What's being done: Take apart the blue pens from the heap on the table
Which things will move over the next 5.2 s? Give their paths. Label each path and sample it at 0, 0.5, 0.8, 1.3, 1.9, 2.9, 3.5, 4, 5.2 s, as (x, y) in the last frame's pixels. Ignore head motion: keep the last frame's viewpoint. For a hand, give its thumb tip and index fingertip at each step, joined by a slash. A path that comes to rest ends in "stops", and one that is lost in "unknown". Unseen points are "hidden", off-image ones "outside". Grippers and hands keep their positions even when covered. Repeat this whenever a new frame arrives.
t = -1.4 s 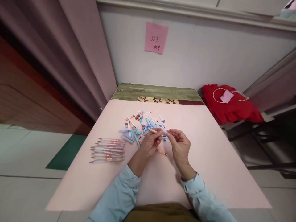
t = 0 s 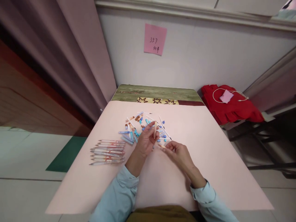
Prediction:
pale peach pen barrel: (155, 131) (162, 133) (164, 136) (151, 129) (139, 122) (152, 125) hidden hidden (158, 131)
white pen refill: hidden hidden hidden hidden hidden hidden hidden (158, 137) (170, 130)
left hand: (155, 128)/(155, 123) (166, 135)/(165, 133) (168, 140)/(166, 136) (145, 123)/(144, 122) (140, 123)/(139, 123) (155, 127)/(155, 126) (150, 125)/(151, 125) (155, 126)/(154, 126) (162, 133)/(162, 130)
right hand: (163, 148)/(166, 151) (177, 138)/(176, 137) (177, 131)/(178, 129) (172, 124)/(168, 126) (152, 117)/(150, 118) (159, 122)/(159, 123) (166, 141)/(167, 145) (163, 137)/(162, 139) (179, 130)/(176, 130)

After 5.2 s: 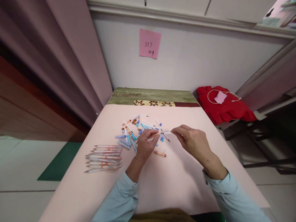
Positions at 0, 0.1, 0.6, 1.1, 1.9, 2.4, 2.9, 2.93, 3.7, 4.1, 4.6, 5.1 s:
pale peach pen barrel: (155, 134) (155, 135) (153, 133) (150, 131) (156, 135) (153, 134) (149, 133) (149, 133) (152, 134) stops
white pen refill: (166, 133) (166, 133) (159, 130) (151, 127) (161, 133) (154, 129) (152, 129) (152, 129) (154, 129) (156, 131) stops
left hand: (159, 136)/(159, 133) (160, 137)/(161, 134) (160, 135)/(159, 135) (152, 130)/(151, 127) (161, 137)/(160, 136) (160, 134)/(159, 134) (157, 134)/(156, 134) (157, 134)/(156, 134) (158, 135)/(158, 135) stops
right hand: (176, 132)/(173, 133) (175, 132)/(172, 133) (160, 131)/(155, 125) (168, 150)/(163, 151) (168, 133)/(168, 131) (163, 135)/(162, 138) (167, 136)/(166, 132) (167, 138)/(166, 133) (164, 135)/(164, 135) (168, 135)/(169, 137) (166, 138)/(165, 135) (168, 137)/(166, 141)

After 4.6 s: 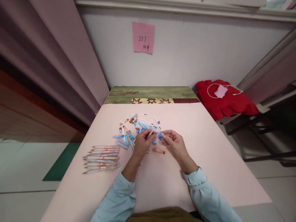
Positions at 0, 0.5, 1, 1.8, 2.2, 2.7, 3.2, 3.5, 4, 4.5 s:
orange and brown pen top half: (159, 150) (159, 150) (159, 147) (162, 140) (161, 140) (163, 137) (160, 139) (157, 139) (160, 140) (161, 142)
white pen refill: (153, 130) (154, 130) (151, 129) (157, 133) (158, 133) (148, 127) (153, 129) (148, 127) (152, 128) (156, 131)
left hand: (156, 135)/(156, 135) (156, 135)/(156, 135) (155, 133)/(154, 134) (155, 137)/(157, 137) (157, 138)/(158, 138) (153, 133)/(153, 134) (161, 138)/(160, 139) (156, 134)/(156, 135) (160, 136)/(160, 138) (161, 136)/(163, 140)
right hand: (163, 136)/(162, 133) (166, 136)/(164, 140) (157, 148)/(160, 147) (161, 141)/(163, 142) (161, 141)/(163, 142) (163, 137)/(163, 142) (162, 135)/(160, 139) (161, 137)/(160, 141) (162, 139)/(161, 138) (166, 129)/(164, 130)

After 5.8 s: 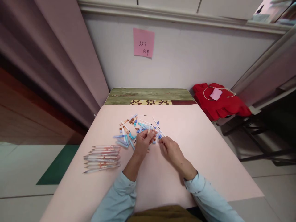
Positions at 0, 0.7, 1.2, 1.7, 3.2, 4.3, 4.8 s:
pale peach pen barrel: (148, 132) (149, 132) (155, 134) (157, 136) (158, 138) stops
orange and brown pen top half: (153, 139) (160, 135) (169, 131) (169, 132) stops
white pen refill: (149, 127) (150, 127) (159, 132) (161, 134) hidden hidden hidden
left hand: (155, 132)/(156, 136) (154, 131)/(156, 134) (156, 136)/(159, 134) (158, 138)/(161, 133) (161, 139)/(163, 136) (161, 139)/(161, 136) (161, 139)/(163, 138)
right hand: (162, 144)/(159, 144) (160, 136)/(161, 135) (171, 130)/(170, 130) (169, 131)/(169, 131) (167, 131)/(170, 139) (163, 135)/(161, 135) (162, 135)/(164, 139)

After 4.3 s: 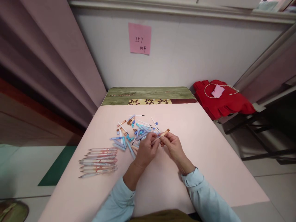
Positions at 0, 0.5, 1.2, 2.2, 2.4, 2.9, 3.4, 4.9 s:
pale peach pen barrel: (156, 139) (157, 140) (156, 139) (155, 140) (155, 140) (161, 148) (161, 148) (168, 138)
left hand: (159, 141)/(158, 138) (159, 141)/(161, 140) (157, 139)/(159, 139) (159, 140)/(157, 141) (159, 140)/(157, 140) (162, 141)/(165, 145) (163, 141)/(165, 145) (169, 145)/(170, 143)

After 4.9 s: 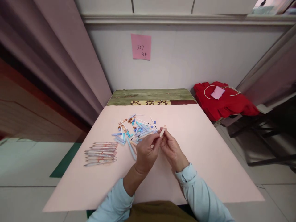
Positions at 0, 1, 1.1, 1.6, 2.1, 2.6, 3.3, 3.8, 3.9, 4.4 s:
pale peach pen barrel: (161, 134) (153, 149) (152, 150) (153, 153) (151, 160) (134, 141) (137, 147) (127, 144) (127, 145) hidden
orange and brown pen top half: (164, 128) (157, 131) (156, 133) (153, 135) (152, 145) (139, 136) (143, 142) (133, 139) (133, 138) (146, 141)
left hand: (160, 139)/(161, 137) (156, 143)/(158, 145) (155, 144)/(157, 144) (156, 147)/(156, 146) (154, 149)/(157, 150) (138, 142)/(139, 137) (138, 149)/(140, 143) (131, 144)/(132, 139) (131, 144)/(133, 138) (144, 145)/(146, 138)
right hand: (164, 128)/(164, 127) (155, 136)/(154, 140) (156, 135)/(151, 136) (152, 139)/(149, 143) (152, 140)/(150, 139) (159, 124)/(159, 125) (142, 127)/(141, 128) (135, 125)/(137, 127) (139, 127)/(141, 127) (155, 139)/(154, 134)

